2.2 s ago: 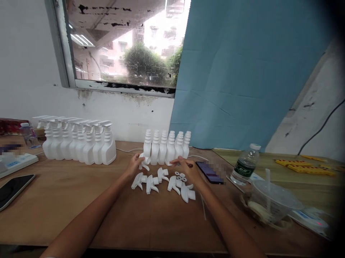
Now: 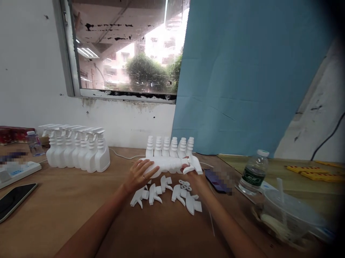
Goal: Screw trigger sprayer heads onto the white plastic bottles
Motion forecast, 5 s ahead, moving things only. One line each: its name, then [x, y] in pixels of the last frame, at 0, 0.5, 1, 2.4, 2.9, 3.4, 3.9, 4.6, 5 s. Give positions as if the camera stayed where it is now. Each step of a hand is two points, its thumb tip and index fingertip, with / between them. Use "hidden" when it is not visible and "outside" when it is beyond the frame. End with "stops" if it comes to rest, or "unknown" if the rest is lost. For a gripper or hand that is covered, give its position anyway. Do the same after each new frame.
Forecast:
small screwdriver: hidden hidden hidden hidden hidden hidden [174, 181] [176, 183] [171, 190]
white plastic bottle: [163, 166] [160, 179] [156, 183] [142, 156] stops
white trigger sprayer head: [194, 165] [200, 164] [199, 166] [215, 153] [207, 155] [160, 173] [150, 172] [153, 176] [152, 176]
left hand: [152, 174]/[156, 167] [154, 172]/[152, 174] [151, 170]/[153, 177] [140, 162]/[139, 159] [143, 164]/[140, 160] [163, 173]/[161, 168] [152, 166]/[150, 168] [157, 170]/[154, 172] [156, 167]/[155, 173]
right hand: [184, 164]/[181, 163] [190, 166]/[187, 160] [191, 170]/[183, 164] [208, 157]/[213, 162] [204, 157]/[206, 158] [163, 180]/[161, 170] [165, 180]/[162, 175] [167, 183]/[164, 184] [163, 188]/[155, 182]

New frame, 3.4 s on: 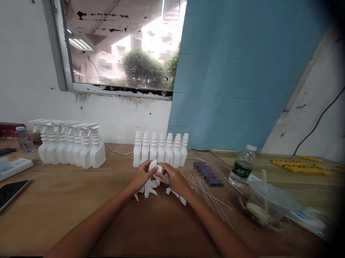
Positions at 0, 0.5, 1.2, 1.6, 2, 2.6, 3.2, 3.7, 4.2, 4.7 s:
small screwdriver: hidden [168, 174] [170, 176] [165, 182] [175, 173] [188, 163] [187, 163] [188, 164] hidden hidden
white plastic bottle: [98, 152] [98, 152] [98, 152] [98, 152] [98, 152] [98, 152] [98, 148] [105, 142] [163, 159] [163, 171]
white trigger sprayer head: [155, 167] [145, 167] [148, 171] [147, 170] [141, 164] [130, 174] stops
white trigger sprayer head: [94, 128] [94, 128] [94, 128] [94, 128] [94, 128] [94, 128] [94, 128] [115, 118] [196, 155] [197, 151]
left hand: [158, 167]/[156, 163] [147, 160]/[146, 163] [152, 164]/[149, 167] [151, 162]/[150, 168] [145, 158]/[143, 162] [133, 162]/[131, 165] [105, 153]/[92, 148] [106, 149]/[102, 142] [149, 168]/[154, 164] [154, 163]/[155, 162]
right hand: [158, 174]/[156, 165] [160, 174]/[157, 169] [162, 177]/[159, 178] [158, 181]/[150, 175] [167, 170]/[160, 167] [181, 159]/[179, 166] [180, 159]/[179, 168] [181, 158]/[179, 162] [186, 154]/[182, 155] [189, 153]/[186, 151]

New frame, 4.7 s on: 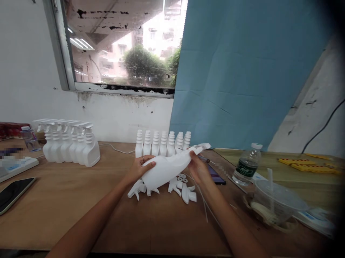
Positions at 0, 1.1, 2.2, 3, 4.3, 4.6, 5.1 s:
small screwdriver: hidden [215, 153] [170, 177] [169, 178] [185, 166] [187, 164] [188, 164]
white plastic bottle: [164, 170] [124, 149] [131, 150] stops
white trigger sprayer head: [199, 149] [200, 148] [156, 165] [148, 164] [146, 167] [145, 171] [139, 188]
left hand: [155, 162]/[157, 160] [124, 153]/[121, 152] [160, 166]/[157, 160] [151, 160]/[150, 164] [151, 162]/[148, 166] [152, 167]/[150, 171] [106, 149]/[104, 149]
right hand: [191, 152]/[188, 149] [199, 150]/[205, 154] [160, 173]/[160, 167] [162, 177]/[157, 172] [178, 162]/[177, 171] [180, 159]/[180, 170] [180, 159]/[182, 171]

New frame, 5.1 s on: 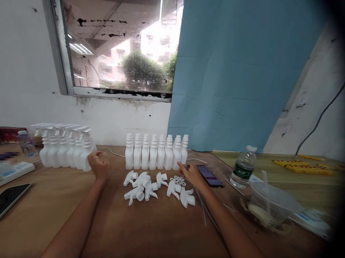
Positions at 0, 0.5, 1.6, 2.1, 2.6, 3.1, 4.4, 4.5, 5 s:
small screwdriver: [186, 167] [185, 167] [193, 162] [206, 152] [231, 136] [203, 154] [168, 171] [171, 171] [167, 175]
white plastic bottle: [88, 153] [89, 152] [161, 174] [151, 188] [107, 162] [109, 149] [121, 152] stops
white trigger sprayer head: [85, 130] [85, 131] [198, 159] [213, 187] [276, 130] [208, 147] [146, 168] [144, 168] [144, 170]
thin translucent dip tube: hidden hidden hidden hidden [208, 185] [215, 195] hidden hidden hidden
left hand: [105, 153]/[102, 153] [95, 159]/[81, 161] [151, 171]/[152, 165] [148, 178]/[144, 198] [119, 153]/[120, 153] [108, 155]/[102, 155] [148, 164]/[149, 166] [145, 162]/[146, 166] [145, 163]/[145, 168]
right hand: [178, 163]/[180, 174] [178, 163]/[181, 175] [187, 160]/[185, 158] unknown

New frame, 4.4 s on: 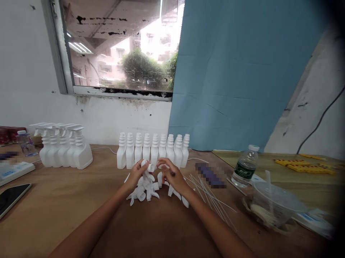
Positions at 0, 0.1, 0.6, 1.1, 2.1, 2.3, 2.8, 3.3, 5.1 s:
small screwdriver: [169, 171] [172, 170] [168, 175] [169, 182] [187, 167] [192, 165] [192, 167] [200, 163] hidden
white plastic bottle: [82, 153] [82, 153] [82, 153] [82, 153] [82, 153] [82, 153] [83, 150] [82, 145] [110, 151]
white trigger sprayer head: [147, 168] [145, 168] [145, 169] [146, 173] [120, 168] [122, 172] [121, 175] stops
white trigger sprayer head: [77, 129] [77, 129] [77, 129] [77, 129] [77, 129] [77, 129] [78, 128] [78, 117] hidden
left hand: [148, 163]/[150, 165] [146, 161]/[146, 165] [146, 162]/[146, 167] [149, 166]/[144, 169] [124, 160]/[122, 163] [126, 165]/[123, 169] [91, 158]/[84, 157] [88, 152]/[74, 151] [113, 159]/[106, 156]
right hand: [162, 164]/[158, 162] [170, 160]/[163, 165] [160, 172]/[161, 173] [158, 178]/[162, 184] [178, 161]/[176, 171] [183, 159]/[178, 167] [184, 164]/[191, 180] [191, 156]/[189, 165] unknown

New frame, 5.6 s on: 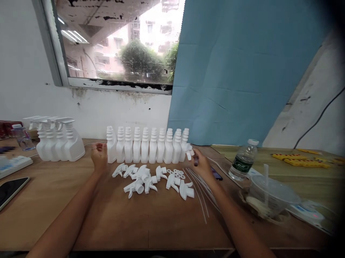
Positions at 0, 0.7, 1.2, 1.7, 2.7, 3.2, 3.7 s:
small screwdriver: [195, 159] [177, 169] [166, 178] [172, 172] [189, 159] [194, 159] [198, 156]
white trigger sprayer head: [189, 150] [146, 164] [146, 164] [148, 170] [142, 167] [142, 172] [142, 172]
left hand: [107, 144]/[105, 145] [146, 157]/[149, 160] [149, 160]/[147, 161] [152, 164]/[149, 167] [146, 162]/[146, 165] [99, 150]/[97, 149] unknown
right hand: [188, 157]/[188, 151] [166, 162]/[163, 169] [158, 175]/[152, 172] [163, 170]/[160, 173] [181, 156]/[179, 165] [186, 159]/[192, 171] [190, 154]/[191, 165]

